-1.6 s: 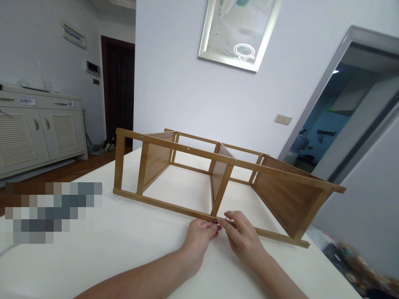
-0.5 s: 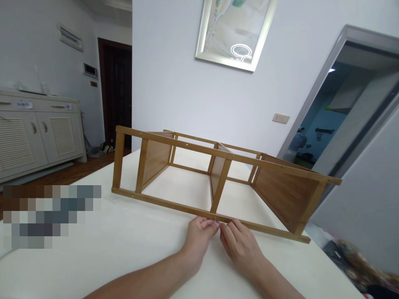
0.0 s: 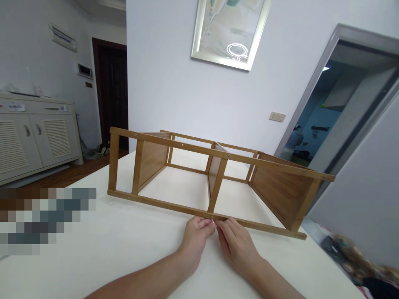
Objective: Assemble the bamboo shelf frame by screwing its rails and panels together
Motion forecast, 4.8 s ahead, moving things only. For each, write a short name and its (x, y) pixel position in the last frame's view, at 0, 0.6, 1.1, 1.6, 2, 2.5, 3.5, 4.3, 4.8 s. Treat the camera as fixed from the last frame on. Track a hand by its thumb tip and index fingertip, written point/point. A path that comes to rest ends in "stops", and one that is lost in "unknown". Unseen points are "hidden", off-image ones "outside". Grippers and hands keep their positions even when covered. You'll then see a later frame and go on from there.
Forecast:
small metal hex key: (215, 224) (212, 229) (218, 221) (220, 219) (220, 218) (219, 218) (221, 218) stops
right hand: (222, 229)/(214, 226) (222, 231)/(212, 226) (229, 222)/(216, 219) (227, 221)/(215, 220) (225, 220)/(215, 219) (224, 222)/(216, 220) (230, 220)/(215, 217) stops

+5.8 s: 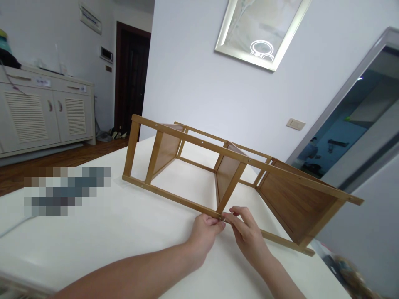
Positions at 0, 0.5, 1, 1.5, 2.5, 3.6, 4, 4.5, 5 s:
right hand: (234, 219)/(223, 214) (229, 216)/(231, 210) (230, 215)/(235, 207) (229, 214)/(236, 207) (222, 211)/(226, 205) (221, 217)/(223, 210) (221, 215)/(224, 208) (224, 209)/(227, 211) (232, 210)/(237, 211)

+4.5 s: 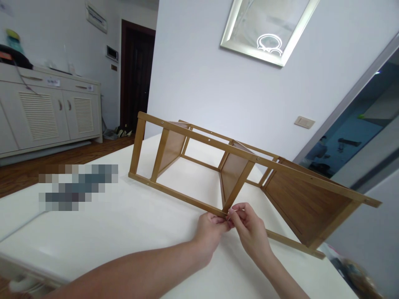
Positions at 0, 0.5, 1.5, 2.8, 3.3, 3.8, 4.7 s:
small metal hex key: (229, 214) (232, 219) (230, 223) (228, 231) (235, 228) (283, 186) (270, 183)
left hand: (242, 220)/(235, 217) (241, 222)/(235, 214) (238, 226)/(228, 221) (223, 213)/(227, 226) (237, 224)/(228, 228) (260, 184)/(263, 175) (263, 185)/(256, 180)
right hand: (230, 209)/(232, 211) (238, 210)/(243, 211) (242, 218)/(247, 215) (235, 231)/(226, 234) (243, 232)/(233, 230) (286, 195)/(283, 186) (275, 190)/(269, 182)

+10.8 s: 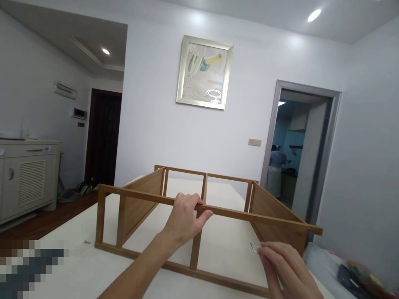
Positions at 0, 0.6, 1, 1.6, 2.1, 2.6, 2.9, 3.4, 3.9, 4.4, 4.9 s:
bamboo shelf frame: (200, 213) (195, 216) (194, 210) (197, 211) (191, 208) (189, 207) (188, 207) (188, 206) (187, 206) (180, 204) (180, 203)
small metal hex key: (255, 250) (267, 254) (290, 266) (287, 254) (265, 246) (262, 245) (259, 243) (258, 242) (258, 241) (252, 236) (250, 234)
left hand: (210, 209)/(203, 209) (191, 190)/(183, 200) (188, 187)/(186, 189) (275, 245)/(275, 230) (255, 242)/(263, 227) (251, 231)/(260, 230) (249, 231)/(259, 229) (247, 231)/(259, 229) (251, 243)/(260, 227) (252, 237)/(259, 225) (253, 239)/(259, 227)
right hand: (266, 259)/(259, 252) (280, 267)/(270, 255) (307, 284)/(294, 268) (306, 267)/(290, 252) (281, 259)/(268, 246) (277, 257)/(263, 243) (276, 252)/(260, 240) (272, 249)/(260, 240) (272, 248)/(256, 242) (259, 237)/(251, 237) (256, 237)/(253, 241)

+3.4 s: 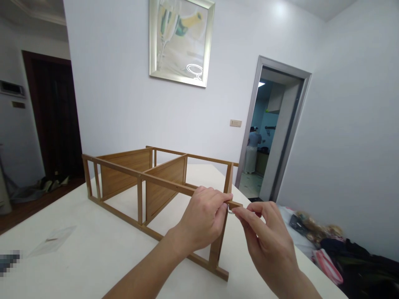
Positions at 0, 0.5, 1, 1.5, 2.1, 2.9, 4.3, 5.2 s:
bamboo shelf frame: (165, 188) (164, 188) (157, 187) stops
small metal hex key: (233, 211) (233, 210) (227, 206) (227, 205) (228, 209) (229, 209) hidden (230, 211)
left hand: (224, 203)/(235, 199) (227, 213)/(236, 198) (228, 208)/(235, 196) (229, 209)/(235, 198) (230, 212)/(235, 195) (229, 212)/(235, 196) (225, 207)/(232, 209) (228, 211)/(236, 196)
right hand: (245, 215)/(235, 210) (245, 214)/(232, 211) (234, 207)/(227, 207) (231, 207)/(229, 211) (237, 213)/(228, 210) (240, 212)/(230, 209) (235, 201)/(229, 216) (239, 217)/(229, 210)

